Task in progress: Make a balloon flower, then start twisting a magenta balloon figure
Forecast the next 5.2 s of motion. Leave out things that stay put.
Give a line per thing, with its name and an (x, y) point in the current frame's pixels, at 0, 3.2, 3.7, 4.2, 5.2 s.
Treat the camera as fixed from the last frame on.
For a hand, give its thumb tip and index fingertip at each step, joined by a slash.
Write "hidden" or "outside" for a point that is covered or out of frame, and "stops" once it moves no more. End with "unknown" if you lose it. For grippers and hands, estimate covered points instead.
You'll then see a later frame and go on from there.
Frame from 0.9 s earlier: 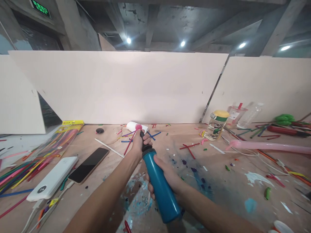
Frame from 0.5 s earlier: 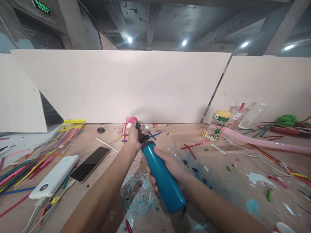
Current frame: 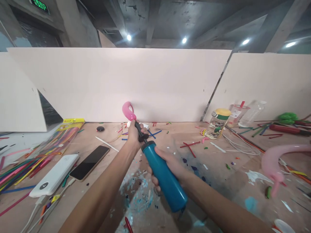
long magenta balloon: (127, 109) (192, 102) (190, 113) (194, 110) (201, 110)
blue balloon hand pump: (162, 173) (147, 180) (149, 181) (149, 170) (157, 170)
left hand: (137, 120)/(137, 123) (130, 128)/(128, 131) (128, 127)/(127, 130) (134, 133)/(134, 138) (134, 129)/(132, 133)

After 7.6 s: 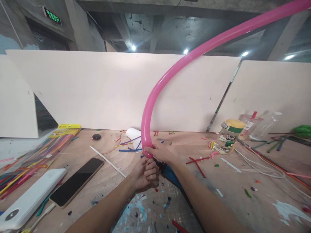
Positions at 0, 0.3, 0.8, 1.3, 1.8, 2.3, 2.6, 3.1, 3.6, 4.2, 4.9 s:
long magenta balloon: (187, 60) (181, 61) (171, 60) (150, 58) (149, 55) (163, 70) (182, 82) (177, 65) (175, 69) (177, 69) (201, 83)
left hand: (152, 157)/(147, 164) (153, 157)/(148, 163) (150, 147)/(149, 152) (145, 141)/(151, 146) (144, 140)/(148, 142) (149, 149)/(149, 153) (159, 161)/(159, 167) (154, 158)/(154, 163) (158, 160)/(156, 166) (147, 173)/(147, 176) (137, 175)/(136, 177)
right hand: (145, 148)/(147, 153) (146, 145)/(146, 153) (150, 145)/(148, 150) (145, 147)/(143, 153) (148, 146)/(148, 156) (147, 144)/(148, 136) (167, 132)/(162, 133) (158, 129)/(157, 135) (157, 133)/(160, 139) (161, 132)/(163, 135) (169, 132)/(172, 135)

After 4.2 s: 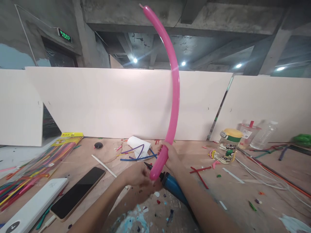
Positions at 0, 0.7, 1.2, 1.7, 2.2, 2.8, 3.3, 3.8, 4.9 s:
long magenta balloon: (176, 84) (198, 96) (199, 98) (194, 95) (177, 97) (174, 99) (164, 94) (149, 94) (143, 92)
left hand: (149, 183)/(149, 187) (139, 185)/(138, 188) (147, 172)/(146, 176) (156, 173)/(154, 177) (151, 154)/(148, 157) (154, 157)/(150, 162) (152, 163)/(158, 153) (152, 159)/(158, 145) (145, 146)/(153, 141)
right hand: (163, 141)/(164, 144) (170, 141)/(173, 144) (164, 140)/(165, 143) (163, 141)/(165, 146) (152, 145)/(144, 150) (151, 146)/(147, 153) (153, 152)/(153, 158) (156, 156)/(153, 162) unknown

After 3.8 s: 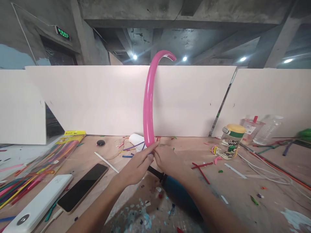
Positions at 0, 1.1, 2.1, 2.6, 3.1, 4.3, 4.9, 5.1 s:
long magenta balloon: (149, 91) (143, 88) (118, 89) (154, 94) (164, 86) (200, 147) (205, 128) (211, 122)
left hand: (153, 155)/(159, 142) (145, 143)/(154, 138) (143, 139)/(148, 138) (149, 145)/(145, 144) (148, 151)/(148, 151) (140, 139)/(137, 137) (144, 154)/(156, 150) (148, 159)/(163, 146)

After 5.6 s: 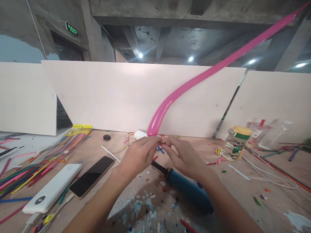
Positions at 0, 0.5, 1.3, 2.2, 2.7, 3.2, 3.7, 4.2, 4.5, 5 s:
long magenta balloon: (207, 74) (213, 128) (219, 136) (219, 138) (223, 128) (228, 107) (232, 93) (226, 132) (227, 132) (223, 120)
left hand: (156, 147)/(166, 140) (155, 141)/(149, 139) (156, 146)/(161, 141) (159, 138)/(159, 141) (161, 163)/(168, 133) (172, 174)/(167, 130) unknown
right hand: (166, 145)/(167, 150) (163, 137)/(164, 142) (160, 143)/(157, 147) (160, 140)/(158, 142) (167, 139)/(166, 147) (173, 140)/(176, 149) (168, 140)/(168, 147) (167, 136)/(162, 136) (173, 131)/(168, 137) (174, 130)/(171, 135)

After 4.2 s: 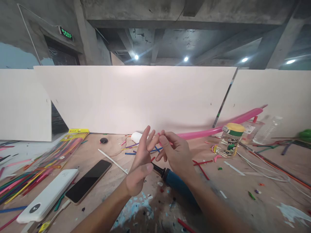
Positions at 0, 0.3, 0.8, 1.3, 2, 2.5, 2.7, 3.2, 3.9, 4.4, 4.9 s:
long magenta balloon: (214, 131) (214, 131) (212, 119) (202, 121) (214, 139) (208, 137) (203, 128) (204, 108) (188, 114) (108, 109) (121, 97)
left hand: (154, 163)/(149, 127) (160, 166)/(151, 130) (160, 153)/(164, 144) (159, 143)/(160, 150) (146, 139)/(146, 142) (148, 143)/(150, 142) (164, 172)/(165, 150) (134, 133)/(135, 138) (119, 127)/(140, 124) (135, 121)/(134, 123) (155, 132)/(147, 129)
right hand: (160, 137)/(156, 138) (165, 132)/(161, 138) (167, 131)/(165, 135) (156, 142)/(152, 147) (153, 147)/(152, 147) (161, 150)/(156, 139) (161, 153)/(152, 140) (179, 132)/(207, 112) (181, 129)/(177, 131) (170, 151)/(158, 139) (183, 127)/(180, 134)

